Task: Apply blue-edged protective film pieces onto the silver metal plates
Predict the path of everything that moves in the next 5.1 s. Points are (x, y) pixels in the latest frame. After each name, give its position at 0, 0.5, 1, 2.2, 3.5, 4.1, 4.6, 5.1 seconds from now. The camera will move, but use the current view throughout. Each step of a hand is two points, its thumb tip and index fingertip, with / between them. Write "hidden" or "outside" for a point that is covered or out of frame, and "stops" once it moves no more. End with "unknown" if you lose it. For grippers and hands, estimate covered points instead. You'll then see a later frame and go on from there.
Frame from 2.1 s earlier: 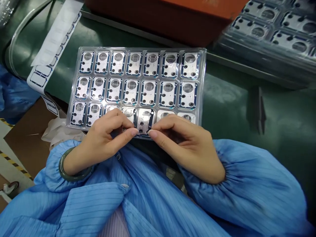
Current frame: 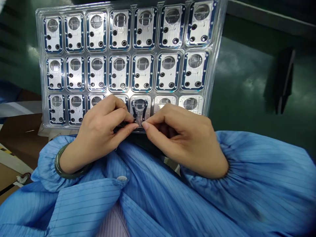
blue-edged protective film: (140, 112) (140, 112) (141, 112) (140, 111) (165, 93) (161, 95) (160, 96) (151, 102)
silver metal plate: (141, 111) (141, 111) (141, 111) (141, 110) (162, 93) (159, 96) (158, 95) (150, 102)
left hand: (134, 123)/(130, 123) (134, 122)/(130, 121) (133, 121)/(130, 121) (130, 122)/(130, 122) (153, 114)/(156, 97) (147, 112)/(153, 102) (142, 112)/(155, 100) (141, 110)/(153, 103)
right hand: (146, 123)/(147, 131) (147, 125)/(145, 129) (151, 125)/(145, 127) (152, 124)/(153, 125) (165, 116)/(172, 113) (162, 117)/(167, 113) (161, 117)/(165, 113) (157, 122)/(159, 120)

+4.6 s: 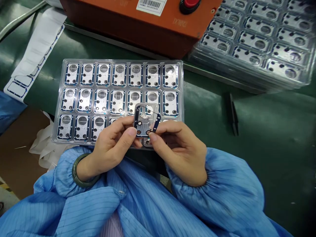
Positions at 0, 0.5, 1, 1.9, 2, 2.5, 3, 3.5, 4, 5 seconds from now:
blue-edged protective film: (147, 120) (142, 125) (141, 126) (135, 132) (134, 134) (132, 134) (133, 136) (133, 137) (132, 137) (136, 145)
silver metal plate: (146, 120) (141, 124) (140, 126) (134, 132) (133, 134) (131, 134) (132, 135) (132, 137) (132, 137) (136, 146)
left hand: (136, 131)/(144, 123) (135, 130)/(143, 125) (125, 130)/(142, 122) (127, 126)/(139, 124) (127, 127)/(140, 126) (118, 127)/(135, 124) (125, 127)/(136, 129) (125, 124)/(134, 130) (124, 125)/(135, 130) (139, 135)/(137, 140)
right hand: (149, 136)/(152, 133) (147, 140)/(148, 138) (147, 140)/(148, 137) (143, 143)/(143, 143) (142, 143)/(142, 145) (141, 145)/(142, 146) (145, 147)/(139, 145) (144, 147)/(138, 143) (145, 140)/(141, 144) (144, 141)/(148, 152)

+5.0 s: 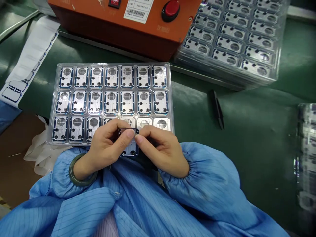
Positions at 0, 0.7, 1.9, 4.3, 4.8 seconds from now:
blue-edged protective film: (129, 141) (131, 148) (139, 144) (129, 128) (129, 128)
silver metal plate: (129, 142) (131, 151) (140, 147) (129, 127) (129, 127)
white backing strip with film pieces: (31, 61) (31, 61) (31, 61) (36, 60) (38, 59)
left hand: (132, 131)/(130, 136) (128, 136)/(129, 140) (132, 135)/(132, 138) (12, 97)/(2, 96) (14, 98)/(15, 97)
right hand: (136, 137)/(141, 147) (135, 137)/(139, 147) (142, 130)/(145, 141) unknown

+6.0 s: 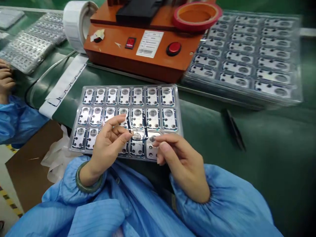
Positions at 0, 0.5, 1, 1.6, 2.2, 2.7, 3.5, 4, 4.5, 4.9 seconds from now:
blue-edged protective film: (138, 124) (143, 134) (155, 142) (161, 145) (158, 146) stops
left hand: (130, 134)/(126, 119) (135, 140)/(135, 138) (143, 145)/(142, 143) (151, 149)/(153, 148) (151, 151)/(153, 151) (153, 151)/(154, 151) (153, 150)/(154, 151) (153, 151)/(155, 152) stops
right hand: (160, 143)/(154, 140) (152, 145)/(152, 142) (162, 151)/(163, 153) (166, 154)/(168, 160) (162, 154)/(164, 161) stops

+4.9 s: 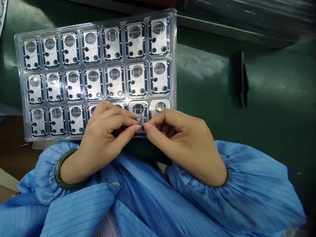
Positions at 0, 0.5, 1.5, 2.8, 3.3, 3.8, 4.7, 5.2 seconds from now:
left hand: (136, 126)/(139, 127) (137, 125)/(139, 126) (136, 125)/(139, 124) (131, 125)/(135, 121) (131, 124)/(134, 120) (131, 124)/(135, 121) (129, 125)/(134, 121) (128, 126)/(131, 121)

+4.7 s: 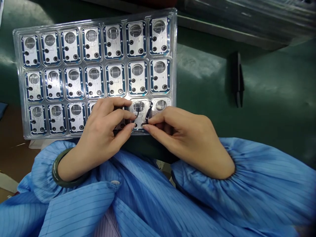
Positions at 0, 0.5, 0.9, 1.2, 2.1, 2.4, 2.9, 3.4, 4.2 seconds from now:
blue-edged protective film: (143, 114) (142, 115) (146, 113) (156, 107) (161, 101) (158, 103) (153, 104) (149, 103) (142, 110)
silver metal plate: (140, 114) (140, 115) (145, 114) (153, 96) (154, 94) (151, 97) (147, 98) (145, 102) (139, 111)
left hand: (129, 123)/(134, 119) (128, 124)/(132, 119) (126, 125)/(132, 118) (122, 123)/(136, 110) (148, 120)/(158, 118) (143, 116)/(157, 123) (141, 115)/(150, 112) (139, 115)/(149, 114) (132, 111)/(140, 101)
right hand: (149, 125)/(150, 128) (147, 126)/(150, 128) (151, 124)/(156, 124) (159, 118)/(167, 115) (156, 116)/(161, 113) (153, 117)/(159, 113) (153, 118)/(156, 116) (151, 119)/(151, 119) (147, 123)/(150, 124)

